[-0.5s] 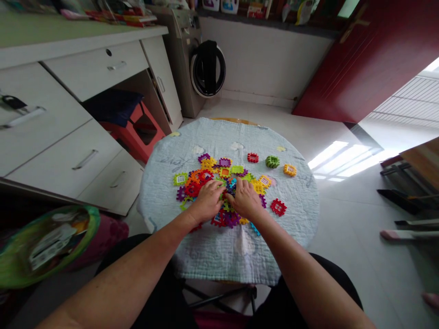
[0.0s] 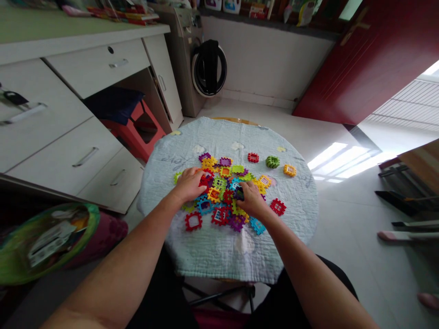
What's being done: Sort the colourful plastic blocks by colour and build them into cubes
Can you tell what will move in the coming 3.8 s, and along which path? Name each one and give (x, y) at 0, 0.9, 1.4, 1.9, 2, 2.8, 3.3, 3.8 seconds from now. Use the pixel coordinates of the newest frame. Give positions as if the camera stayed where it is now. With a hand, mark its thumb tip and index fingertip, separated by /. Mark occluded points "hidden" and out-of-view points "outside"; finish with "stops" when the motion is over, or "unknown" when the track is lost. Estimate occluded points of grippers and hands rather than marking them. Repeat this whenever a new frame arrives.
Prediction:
dark blue block stack: (239, 194) (244, 190) (244, 160) (233, 154) stops
left hand: (205, 187)/(205, 176) (215, 159)/(212, 150) (227, 175)/(225, 167) (219, 197)/(223, 181) (217, 195)/(219, 181) (210, 190)/(210, 179) (211, 192)/(212, 185) (213, 191)/(215, 183)
right hand: (239, 201)/(238, 188) (244, 198)/(239, 184) (243, 167)/(241, 156) (235, 160)/(235, 151) (235, 159)/(234, 151) (267, 165)/(268, 156) (260, 198)/(257, 191) (251, 198)/(243, 186)

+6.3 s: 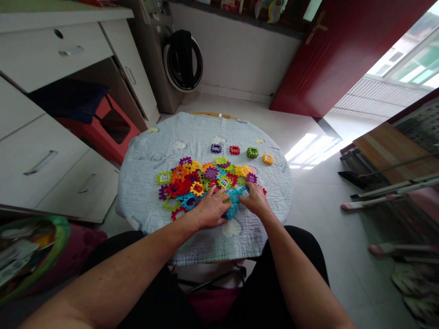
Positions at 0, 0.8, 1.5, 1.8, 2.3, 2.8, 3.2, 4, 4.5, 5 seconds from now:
light blue block stack: (241, 193) (233, 194) (237, 194) (237, 194) (247, 186) (273, 175) stops
left hand: (226, 221)/(229, 211) (215, 205)/(217, 201) (216, 201)/(216, 195) (216, 201)/(218, 195) (216, 199)/(218, 193) (214, 197)/(217, 192) (214, 197)/(216, 193) (211, 194)/(214, 188) (202, 184)/(203, 180) (179, 176)/(178, 172)
right hand: (241, 196)/(244, 187) (234, 201)/(237, 192) (237, 202)/(240, 193) (238, 201)/(239, 191) (248, 194)/(249, 181) (274, 182)/(273, 170) (274, 182)/(273, 171) (272, 181)/(270, 170) (276, 174)/(273, 167) (253, 191)/(249, 188)

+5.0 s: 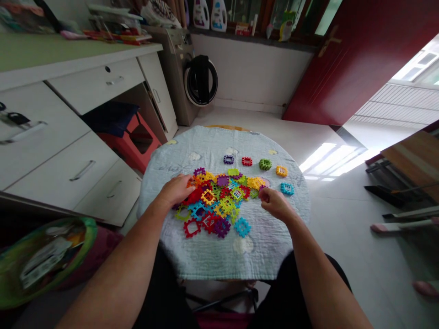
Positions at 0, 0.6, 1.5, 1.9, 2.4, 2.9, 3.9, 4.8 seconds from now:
lime green window block: (237, 194) (237, 194) (248, 192) (248, 192) (237, 202) (237, 208) (228, 197) (227, 197)
left hand: (194, 187)/(193, 182) (200, 191)/(203, 189) (210, 189)/(213, 186) (218, 192)/(222, 189) (229, 199)/(233, 193) (221, 194)/(221, 192) (225, 194)/(225, 188) (227, 199)/(229, 188)
right hand: (266, 205)/(262, 202) (243, 196)/(234, 190) (251, 198)/(246, 187) (253, 193)/(250, 187) (240, 204)/(236, 200) (235, 219)/(241, 204) (230, 199)/(232, 190) (228, 205)/(226, 191)

